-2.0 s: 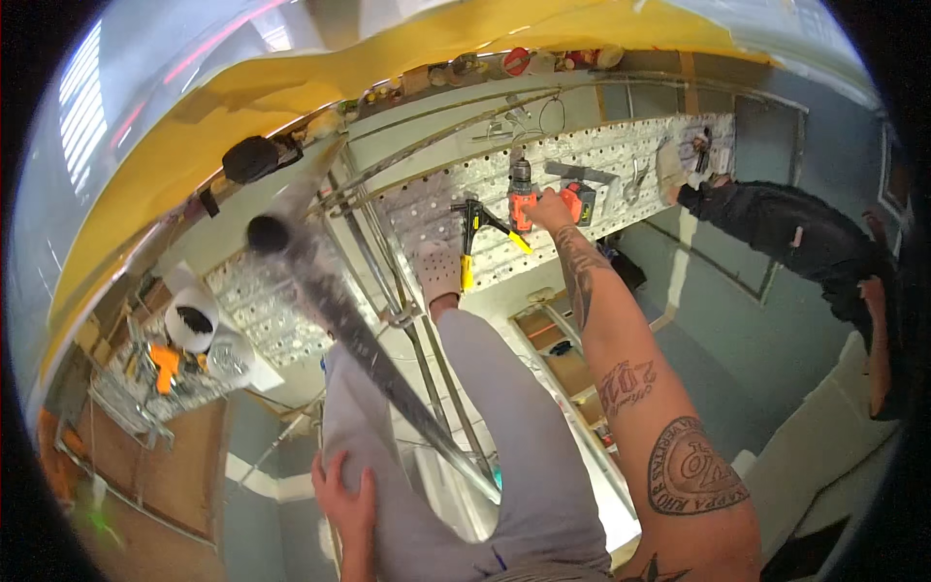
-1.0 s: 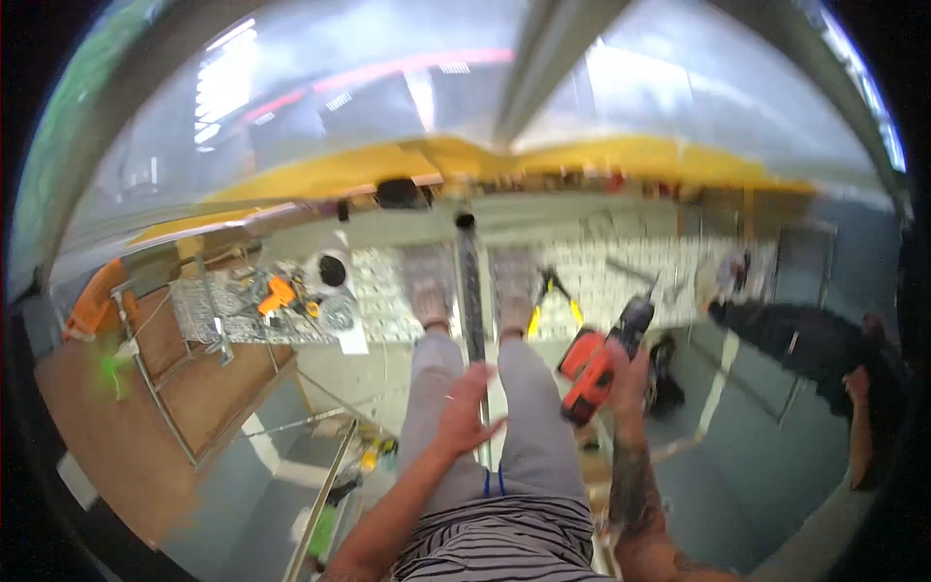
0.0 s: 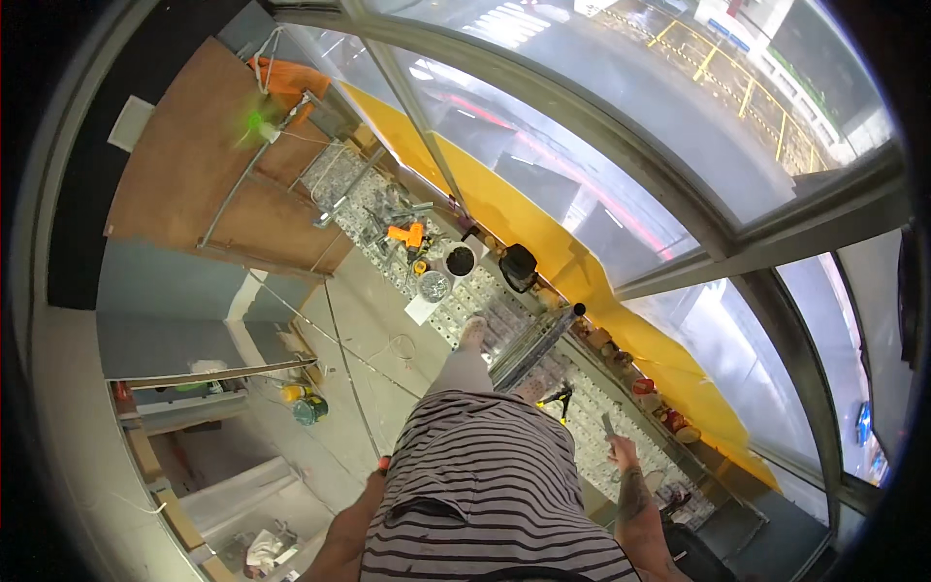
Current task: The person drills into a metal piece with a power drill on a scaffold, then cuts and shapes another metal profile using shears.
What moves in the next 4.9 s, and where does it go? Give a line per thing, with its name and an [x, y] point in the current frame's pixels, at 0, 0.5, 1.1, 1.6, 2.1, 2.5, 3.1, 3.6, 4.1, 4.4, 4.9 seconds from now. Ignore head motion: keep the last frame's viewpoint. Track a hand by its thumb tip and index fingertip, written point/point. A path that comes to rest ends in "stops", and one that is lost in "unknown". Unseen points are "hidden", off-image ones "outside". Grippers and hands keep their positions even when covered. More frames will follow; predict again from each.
red and black cordless drill: [384, 464] [371, 365] [354, 294] [357, 328] [361, 309] [354, 301] [403, 270] [448, 242] [441, 267] [424, 279] [436, 288]
left hand: [398, 462]/[395, 452] [382, 361]/[381, 348] [365, 300]/[362, 301] [363, 339]/[360, 339] [363, 325]/[360, 320] [358, 319]/[358, 317] [405, 256]/[401, 256] [460, 261]/[457, 259] [455, 289]/[452, 286] [456, 293]/[454, 290] [462, 307]/[459, 305]
right hand: [608, 432]/[604, 433] [542, 351]/[537, 349] [518, 470]/[516, 469] [548, 390]/[545, 389] [532, 395]/[528, 393] [511, 376]/[509, 372] [446, 345]/[445, 353] [433, 344]/[428, 352] [413, 344]/[419, 341] [408, 340]/[414, 340] [432, 336]/[421, 330]

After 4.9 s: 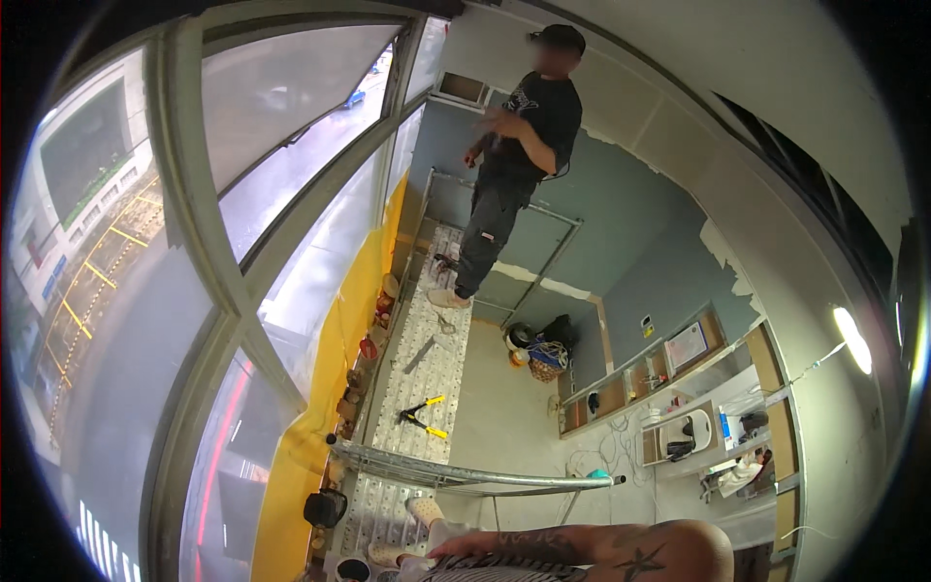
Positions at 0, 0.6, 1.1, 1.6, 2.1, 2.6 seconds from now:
left hand: [386, 540]/[386, 543] [392, 517]/[391, 521] [391, 516]/[391, 520] [389, 522]/[389, 526] [388, 528]/[387, 532] [387, 545]/[387, 549]
right hand: [427, 547]/[430, 559] [433, 540]/[430, 547] [433, 536]/[430, 547] [432, 537]/[430, 547] [430, 537]/[427, 544] [433, 520]/[429, 525]

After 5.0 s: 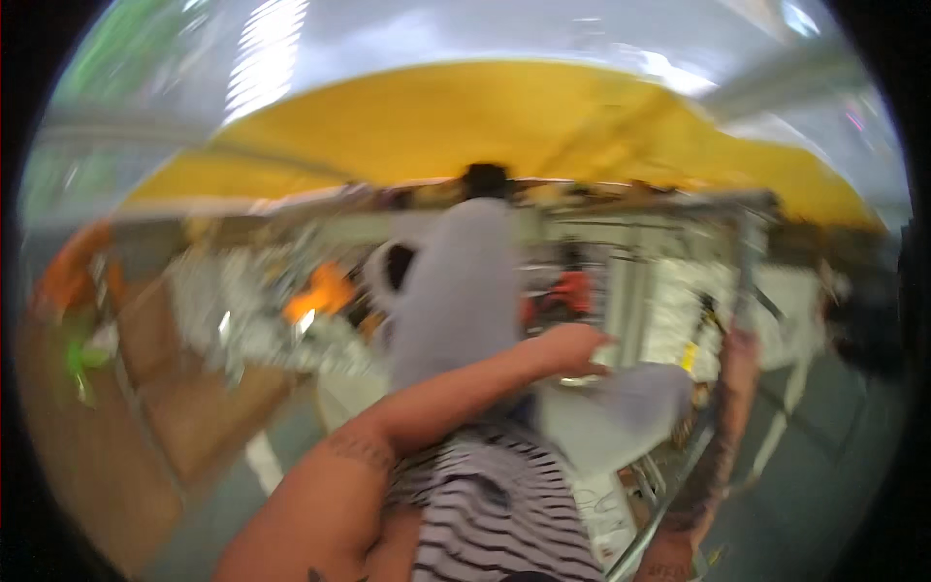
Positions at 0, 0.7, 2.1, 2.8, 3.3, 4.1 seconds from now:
red and black cordless drill: [564, 295] [564, 295] [564, 295] [564, 295] [564, 295] [532, 208]
angled metal profile bracket: hidden [300, 348] [197, 233] [571, 302] [599, 279] [546, 275]
left hand: [588, 365]/[591, 340] [303, 359]/[311, 368] [173, 309]/[157, 294] [587, 285]/[587, 260] [562, 247]/[554, 214] [521, 221]/[526, 185]
right hand: [728, 326]/[724, 326] [737, 277]/[742, 289] [706, 289]/[723, 297] [703, 294]/[725, 294] [612, 287]/[628, 275] [551, 286]/[554, 263]

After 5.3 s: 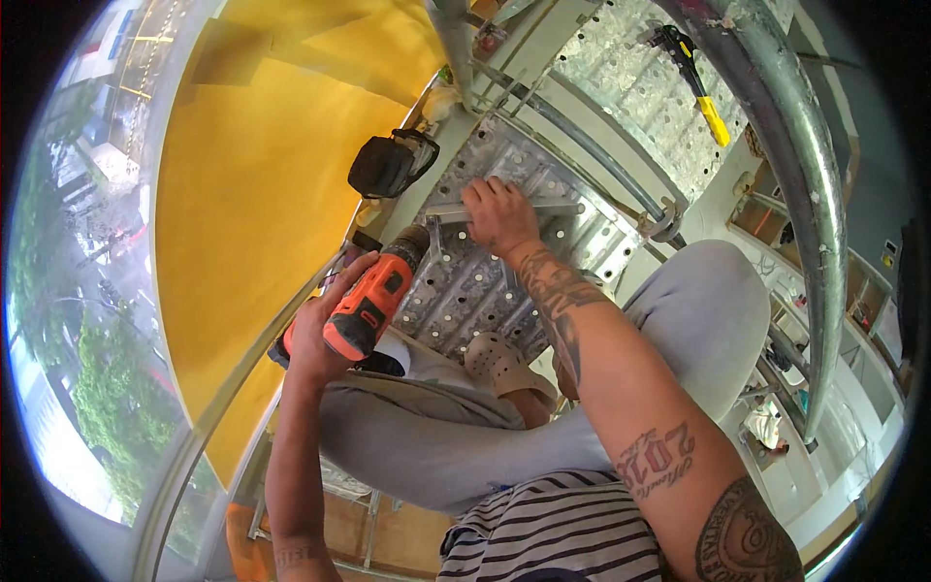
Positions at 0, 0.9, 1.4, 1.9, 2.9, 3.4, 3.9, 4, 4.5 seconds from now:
red and black cordless drill: [364, 306] [385, 290] [393, 280] [387, 283] [305, 274] [383, 346] [392, 334] [391, 332] [392, 326]
left hand: [379, 314]/[370, 257] [394, 302]/[393, 232] [396, 289]/[398, 232] [390, 299]/[395, 232] [325, 276]/[296, 220] [382, 354]/[390, 290] [390, 345]/[402, 278] stops
right hand: [474, 215]/[473, 197] [471, 206]/[469, 199] [468, 205]/[467, 199] [468, 204]/[466, 197] [483, 228]/[480, 208] [483, 225]/[483, 223] stops

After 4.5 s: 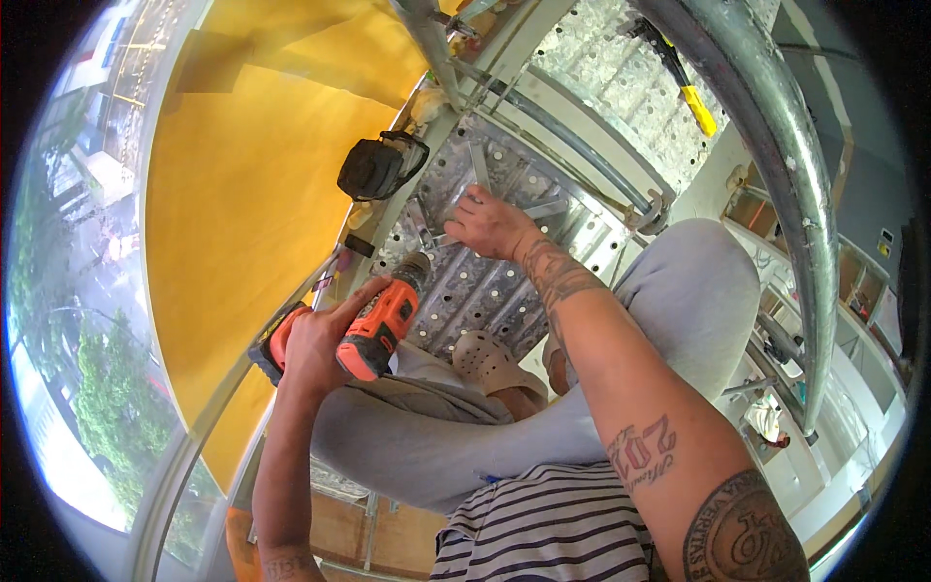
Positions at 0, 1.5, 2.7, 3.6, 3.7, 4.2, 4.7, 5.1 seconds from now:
red and black cordless drill: [372, 326] [379, 324] [368, 289] [388, 311] [398, 306] [395, 320] [280, 349] [146, 413]
angled metal profile bracket: [479, 215] [474, 216] [469, 214] [474, 215] [478, 213] [474, 214] [471, 212] [466, 192]
left hand: [371, 340]/[382, 273] [378, 335]/[387, 269] [377, 300]/[388, 240] [384, 320]/[398, 256] [388, 320]/[406, 253] [384, 324]/[407, 262] [303, 360]/[276, 294] [180, 416]/[158, 389]
right hand: [463, 229]/[463, 229] [459, 229]/[462, 229] [458, 229]/[454, 228] [460, 228]/[458, 225] [461, 228]/[459, 224] [457, 222]/[457, 220] [458, 224]/[457, 219] [426, 232]/[413, 191]

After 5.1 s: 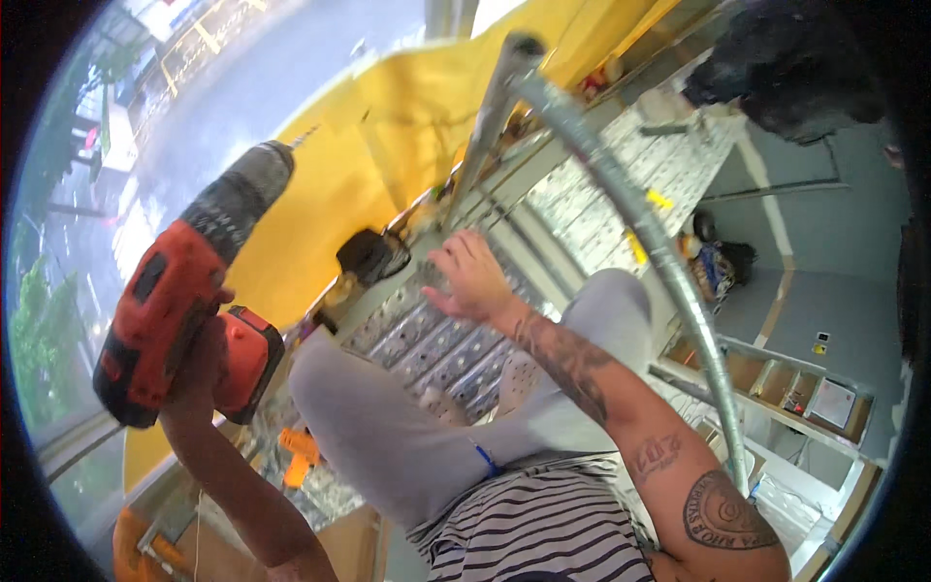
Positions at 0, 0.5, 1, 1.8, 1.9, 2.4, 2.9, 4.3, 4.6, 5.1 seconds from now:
red and black cordless drill: [182, 306] hidden hidden [343, 503] [336, 507] [297, 552] [282, 515] [577, 256] [531, 254] [531, 254]
right hand: [433, 288]/[434, 258] [556, 167]/[572, 146] [537, 156]/[547, 139] [593, 127]/[601, 112] [603, 124]/[608, 112] [627, 121]/[625, 100] [598, 151]/[608, 131] [562, 218]/[575, 180] [608, 193]/[621, 156] [600, 147]/[611, 150]

